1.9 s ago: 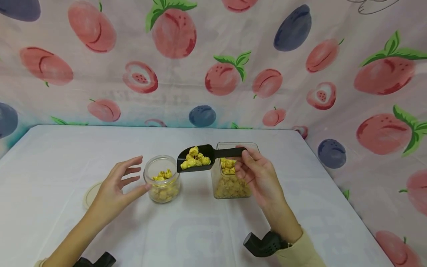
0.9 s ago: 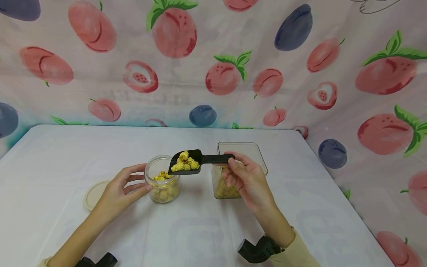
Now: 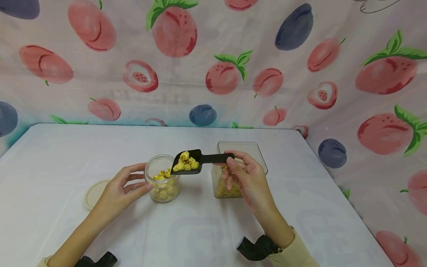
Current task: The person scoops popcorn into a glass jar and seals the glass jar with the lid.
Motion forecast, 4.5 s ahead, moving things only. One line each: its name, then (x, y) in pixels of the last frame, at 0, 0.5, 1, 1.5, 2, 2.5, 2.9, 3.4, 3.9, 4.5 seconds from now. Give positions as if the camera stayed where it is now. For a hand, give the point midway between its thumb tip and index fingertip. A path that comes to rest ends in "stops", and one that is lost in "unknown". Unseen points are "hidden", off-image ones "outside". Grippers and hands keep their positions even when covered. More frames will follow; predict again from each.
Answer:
black plastic scoop: (199, 159) (199, 159) (197, 159) (199, 157) (201, 156) (212, 149) (231, 142) (250, 140) (260, 146) (263, 153)
left hand: (152, 174) (152, 174) (152, 175) (151, 175) (151, 173) (149, 171) (161, 171) (197, 174) (217, 170) (221, 170)
right hand: (227, 156) (225, 155) (226, 155) (227, 153) (232, 151) (244, 144) (264, 136) (283, 133) (290, 132) (279, 134)

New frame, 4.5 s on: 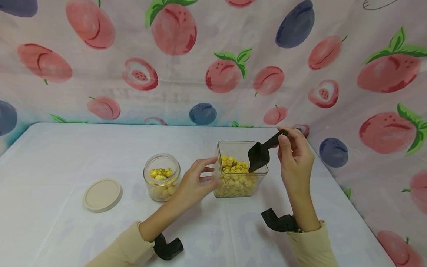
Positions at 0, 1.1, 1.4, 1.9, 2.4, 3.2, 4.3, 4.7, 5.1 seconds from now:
black plastic scoop: (263, 152) (253, 159) (255, 161) (249, 163) (254, 161) (251, 153) (248, 150) stops
right hand: (280, 133) (254, 143) (260, 140) (246, 147) (260, 141) (270, 136) stops

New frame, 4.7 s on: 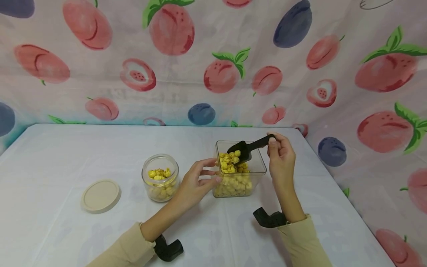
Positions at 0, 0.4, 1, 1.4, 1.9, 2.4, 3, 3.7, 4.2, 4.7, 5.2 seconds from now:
black plastic scoop: (245, 150) (244, 151) (237, 155) (239, 156) (240, 156) (239, 159) (244, 158) (246, 155) (246, 159) (247, 155) (250, 152)
right hand: (271, 136) (268, 135) (256, 138) (255, 140) (259, 139) (259, 143) (262, 144) (266, 144) (266, 147) (268, 148) (272, 147)

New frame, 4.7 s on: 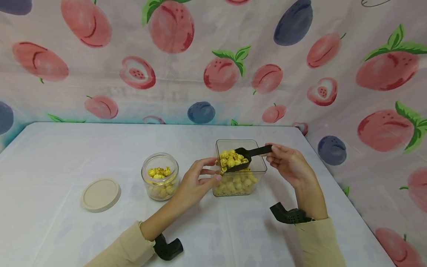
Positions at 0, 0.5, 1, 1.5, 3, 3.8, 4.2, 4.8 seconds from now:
black plastic scoop: (248, 154) (250, 151) (246, 151) (248, 150) (251, 148) (254, 148) (249, 147) (253, 148)

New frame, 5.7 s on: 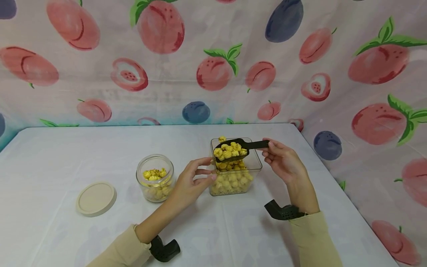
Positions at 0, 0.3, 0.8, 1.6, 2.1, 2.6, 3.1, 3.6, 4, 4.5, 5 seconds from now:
black plastic scoop: (246, 146) (248, 145) (250, 145) (250, 142) (247, 141) (234, 143) (217, 147) (205, 152) (197, 156) (194, 158) (191, 159)
left hand: (215, 166) (215, 167) (215, 167) (215, 167) (209, 165) (178, 167) (150, 167) (145, 167) (145, 172) stops
right hand: (265, 141) (268, 141) (270, 141) (273, 138) (271, 136) (260, 138) (247, 143) (236, 148) (227, 151) (223, 154) (221, 153)

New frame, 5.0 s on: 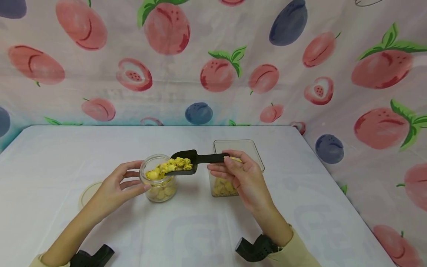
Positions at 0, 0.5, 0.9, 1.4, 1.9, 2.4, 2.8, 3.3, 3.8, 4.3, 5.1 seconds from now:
black plastic scoop: (195, 159) (194, 160) (195, 160) (195, 160) (201, 158) (213, 151) (229, 144) (244, 137) (253, 137) (254, 144) (254, 151)
right hand: (225, 154) (225, 154) (226, 154) (226, 154) (234, 150) (247, 144) (263, 137) (280, 132) (287, 131) (280, 134) (266, 140)

